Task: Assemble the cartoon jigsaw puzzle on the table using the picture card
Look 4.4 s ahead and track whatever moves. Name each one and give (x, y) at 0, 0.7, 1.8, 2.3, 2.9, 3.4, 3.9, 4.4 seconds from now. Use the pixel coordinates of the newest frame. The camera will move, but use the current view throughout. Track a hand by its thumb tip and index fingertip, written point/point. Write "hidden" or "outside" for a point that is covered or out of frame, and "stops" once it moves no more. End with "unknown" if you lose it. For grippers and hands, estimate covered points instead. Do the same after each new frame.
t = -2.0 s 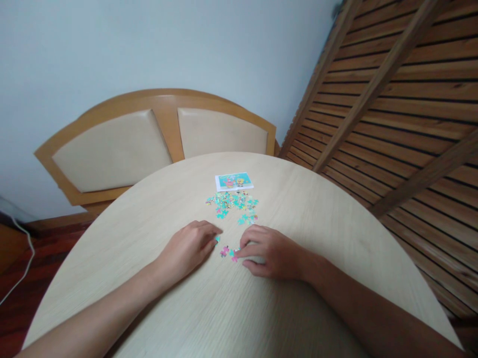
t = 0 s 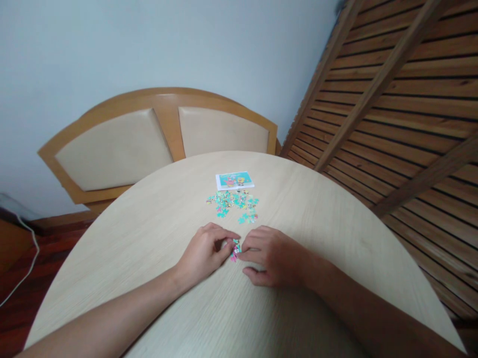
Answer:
teal and pink puzzle piece: (234, 256) (233, 254) (236, 240) (234, 239) (234, 241) (233, 243) stops
pink puzzle piece: hidden hidden (221, 254) (227, 253) (231, 253) stops
left hand: (233, 242)/(241, 239) (234, 242)/(244, 239) (220, 255)/(220, 256) (227, 255)/(227, 254) (236, 257)/(231, 256) (232, 251)/(232, 251) (234, 254)/(233, 243) (234, 254)/(233, 243)
right hand: (244, 269)/(241, 262) (244, 271)/(238, 263) (247, 254)/(240, 245) (246, 258)/(237, 247) (246, 261)/(238, 253) stops

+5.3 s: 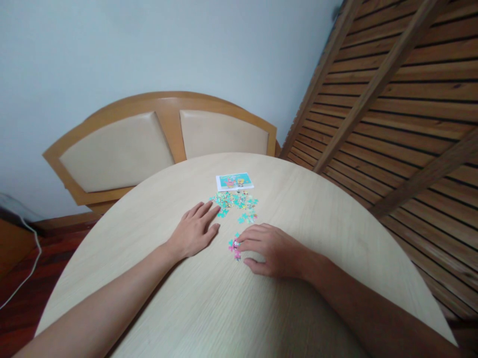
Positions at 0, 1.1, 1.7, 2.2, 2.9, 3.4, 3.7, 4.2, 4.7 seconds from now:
teal puzzle piece with pink tip: (219, 211) (224, 242) (229, 242) (231, 244) (232, 244) (231, 242) (229, 240) (226, 255) (226, 253)
left hand: (217, 225)/(219, 208) (227, 243)/(227, 243) (227, 245)/(228, 242) (231, 246)/(231, 243) (232, 246)/(234, 251) (228, 245)/(233, 242) (227, 239)/(232, 242) (226, 247)/(230, 248) (227, 256)/(226, 255)

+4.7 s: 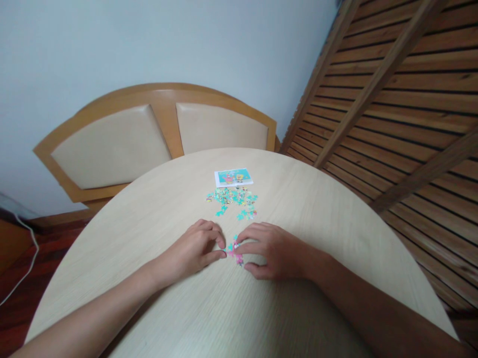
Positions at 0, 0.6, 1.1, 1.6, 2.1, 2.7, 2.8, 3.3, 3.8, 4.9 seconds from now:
teal and pink puzzle piece: (232, 249) (231, 249) (231, 249) (232, 248) (231, 245) (233, 238) stops
pink puzzle piece: (239, 260) (239, 260) (239, 259) (241, 259) (240, 255) (240, 246) stops
teal puzzle piece with pink tip: (225, 251) (224, 252) (225, 249) (226, 251) (226, 246) (228, 236) (226, 242) stops
yellow and purple puzzle piece: (209, 197) (209, 197) (209, 197) (209, 197) (209, 201) (207, 215) (208, 221) (226, 256) (231, 263) (232, 262)
left hand: (226, 253)/(225, 252) (224, 252)/(225, 251) (228, 250)/(228, 251) (227, 253)/(225, 254) (213, 218)/(216, 208) (207, 221)/(209, 220) (207, 225)/(209, 226) (223, 259)/(225, 267) (234, 253)/(238, 254) (217, 219)/(220, 201)
right hand: (245, 264)/(235, 257) (246, 265)/(235, 256) (246, 265)/(236, 256) (245, 268)/(230, 254) (243, 266)/(231, 249) (244, 261)/(232, 238) (244, 261)/(232, 238) (245, 261)/(234, 238) (245, 260)/(235, 238) (222, 223)/(221, 205)

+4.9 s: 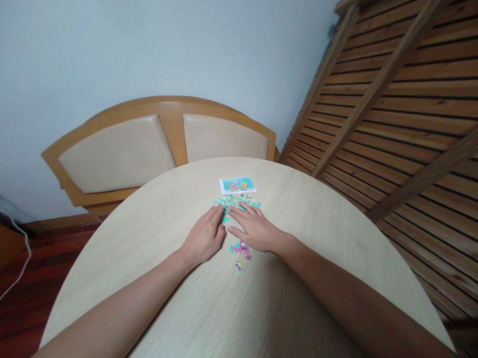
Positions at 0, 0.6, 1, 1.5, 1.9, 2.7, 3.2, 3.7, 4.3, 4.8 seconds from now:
teal, pink and yellow puzzle piece: hidden hidden hidden hidden hidden (270, 230) (265, 240) (262, 244) (262, 250) (262, 253)
left hand: (222, 225)/(225, 208) (227, 230)/(230, 215) (229, 231)/(230, 214) (234, 222)/(229, 206) (222, 212)/(218, 203) (222, 225)/(223, 215) (238, 270)/(251, 255) (238, 276)/(253, 257) (239, 278)/(254, 256) (239, 280)/(254, 259)
right hand: (228, 229)/(226, 212) (234, 223)/(231, 208) (252, 230)/(245, 214) (260, 231)/(256, 212) (262, 235)/(257, 214) (276, 227)/(265, 229) (267, 246)/(263, 240) (268, 244)/(256, 238) (264, 257)/(260, 249) (265, 263)/(263, 248)

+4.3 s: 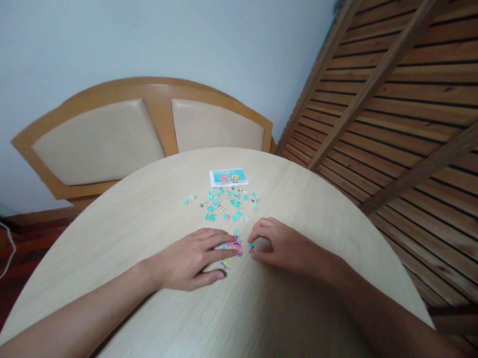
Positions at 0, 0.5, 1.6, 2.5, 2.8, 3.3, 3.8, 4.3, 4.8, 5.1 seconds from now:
teal puzzle piece with pink tip: (221, 245) (221, 245) (221, 245) (221, 245) (221, 245) (221, 245) (221, 245) (221, 245) (229, 241) (228, 244)
teal puzzle piece with pink edge: (226, 217) (226, 217) (226, 217) (226, 217) (226, 217) (226, 217) (226, 217) (225, 216) (218, 229) (218, 233)
left hand: (225, 277)/(242, 254) (225, 280)/(242, 257) (225, 280)/(243, 257) (223, 279)/(242, 257) (223, 279)/(242, 257) (223, 277)/(242, 256) (223, 278)/(243, 257) (216, 241)/(230, 219) (216, 233)/(223, 226) (215, 234)/(223, 228)
right hand: (253, 254)/(249, 245) (254, 260)/(252, 244) (250, 258)/(248, 249) (251, 252)/(249, 246) (251, 250)/(250, 245) (249, 245)/(247, 240) (250, 245)/(245, 247) (243, 250)/(236, 233) (245, 258)/(236, 243) (246, 257)/(237, 243)

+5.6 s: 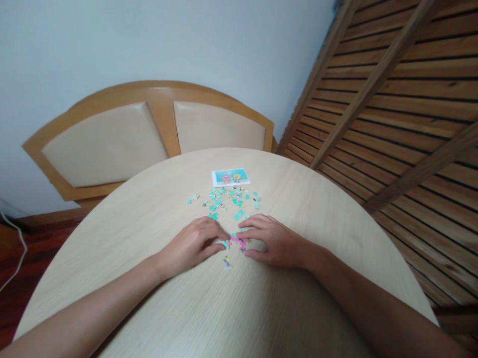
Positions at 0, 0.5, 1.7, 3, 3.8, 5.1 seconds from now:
left hand: (228, 247)/(230, 242) (233, 253)/(233, 252) (216, 234)/(223, 224) (214, 225)/(220, 209) (215, 226)/(224, 214) (218, 228)/(227, 220)
right hand: (247, 254)/(237, 239) (245, 254)/(234, 241) (243, 249)/(237, 234) (229, 211)/(226, 209) (228, 215)/(225, 210) (235, 207)/(235, 213)

